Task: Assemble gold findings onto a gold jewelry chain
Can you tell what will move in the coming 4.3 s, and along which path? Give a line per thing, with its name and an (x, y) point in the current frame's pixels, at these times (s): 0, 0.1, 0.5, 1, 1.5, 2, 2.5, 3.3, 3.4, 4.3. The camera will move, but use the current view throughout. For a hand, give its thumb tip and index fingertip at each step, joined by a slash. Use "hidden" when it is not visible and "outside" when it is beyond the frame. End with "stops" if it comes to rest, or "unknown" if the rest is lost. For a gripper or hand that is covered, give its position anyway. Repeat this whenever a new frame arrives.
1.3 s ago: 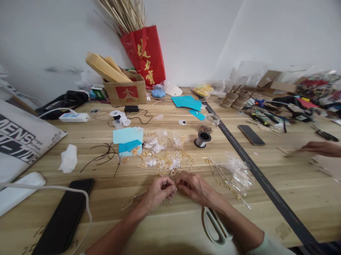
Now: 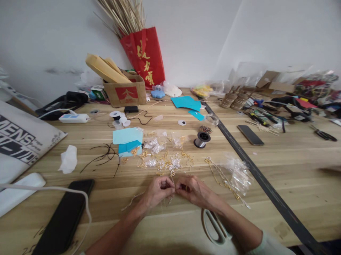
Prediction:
left hand: (177, 191)/(173, 190) (177, 189)/(173, 190) (177, 187)/(172, 189) (177, 190)/(172, 189) (174, 192)/(172, 191) (171, 188)/(173, 191) (171, 187)/(173, 191) (173, 185)/(174, 190) (173, 185)/(174, 190) (172, 181)/(172, 185)
right hand: (177, 190)/(178, 194) (177, 191)/(178, 194) (175, 192)/(175, 196) (176, 191)/(176, 192) (176, 191)/(176, 191) (177, 190)/(177, 190) (173, 184)/(175, 186) (173, 184)/(175, 187) (174, 183)/(176, 186) (176, 181)/(178, 187)

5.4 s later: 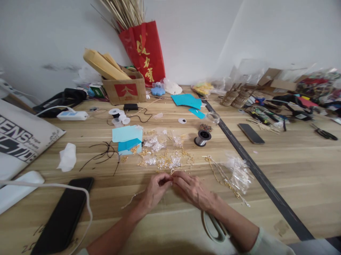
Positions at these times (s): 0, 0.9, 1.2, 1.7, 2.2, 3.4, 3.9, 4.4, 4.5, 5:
right hand: (177, 185)/(172, 185) (177, 182)/(177, 186) (176, 183)/(175, 185) (175, 183)/(175, 185) (177, 183)/(176, 186) (175, 182)/(176, 186) (175, 182)/(175, 186) (173, 194)/(175, 191) (174, 190)/(173, 191) (176, 188)/(173, 191)

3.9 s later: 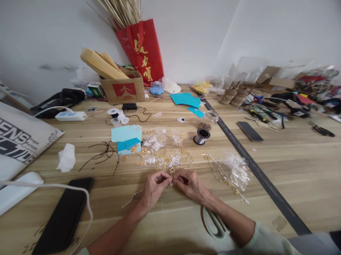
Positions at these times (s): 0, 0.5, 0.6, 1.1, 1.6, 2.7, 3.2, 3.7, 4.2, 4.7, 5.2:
right hand: (174, 180)/(175, 185) (172, 193)/(174, 189) (174, 188)/(172, 189) (175, 186)/(172, 189) (179, 179)/(176, 182) (177, 180)/(176, 183) (178, 180)/(177, 183) (176, 180)/(175, 182) stops

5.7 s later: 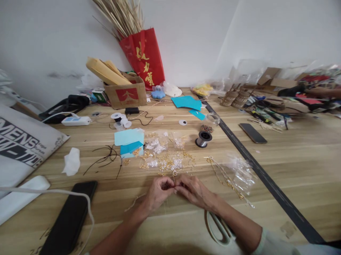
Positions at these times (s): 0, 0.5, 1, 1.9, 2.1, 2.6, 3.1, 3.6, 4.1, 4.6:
left hand: (178, 190)/(175, 190) (175, 186)/(172, 188) (175, 185)/(173, 187) (175, 185)/(173, 186) (176, 185)/(173, 186) (177, 186)/(174, 187) (176, 184)/(173, 186) (175, 183)/(173, 185) (175, 183)/(172, 185) (172, 185)/(173, 189)
right hand: (176, 188)/(177, 190) (179, 186)/(171, 185) (178, 186)/(173, 185) (176, 187)/(177, 189) (175, 187)/(177, 189) (177, 185)/(178, 189) (177, 185)/(177, 191) (177, 184)/(177, 188) (176, 185)/(177, 188) (178, 185)/(177, 191)

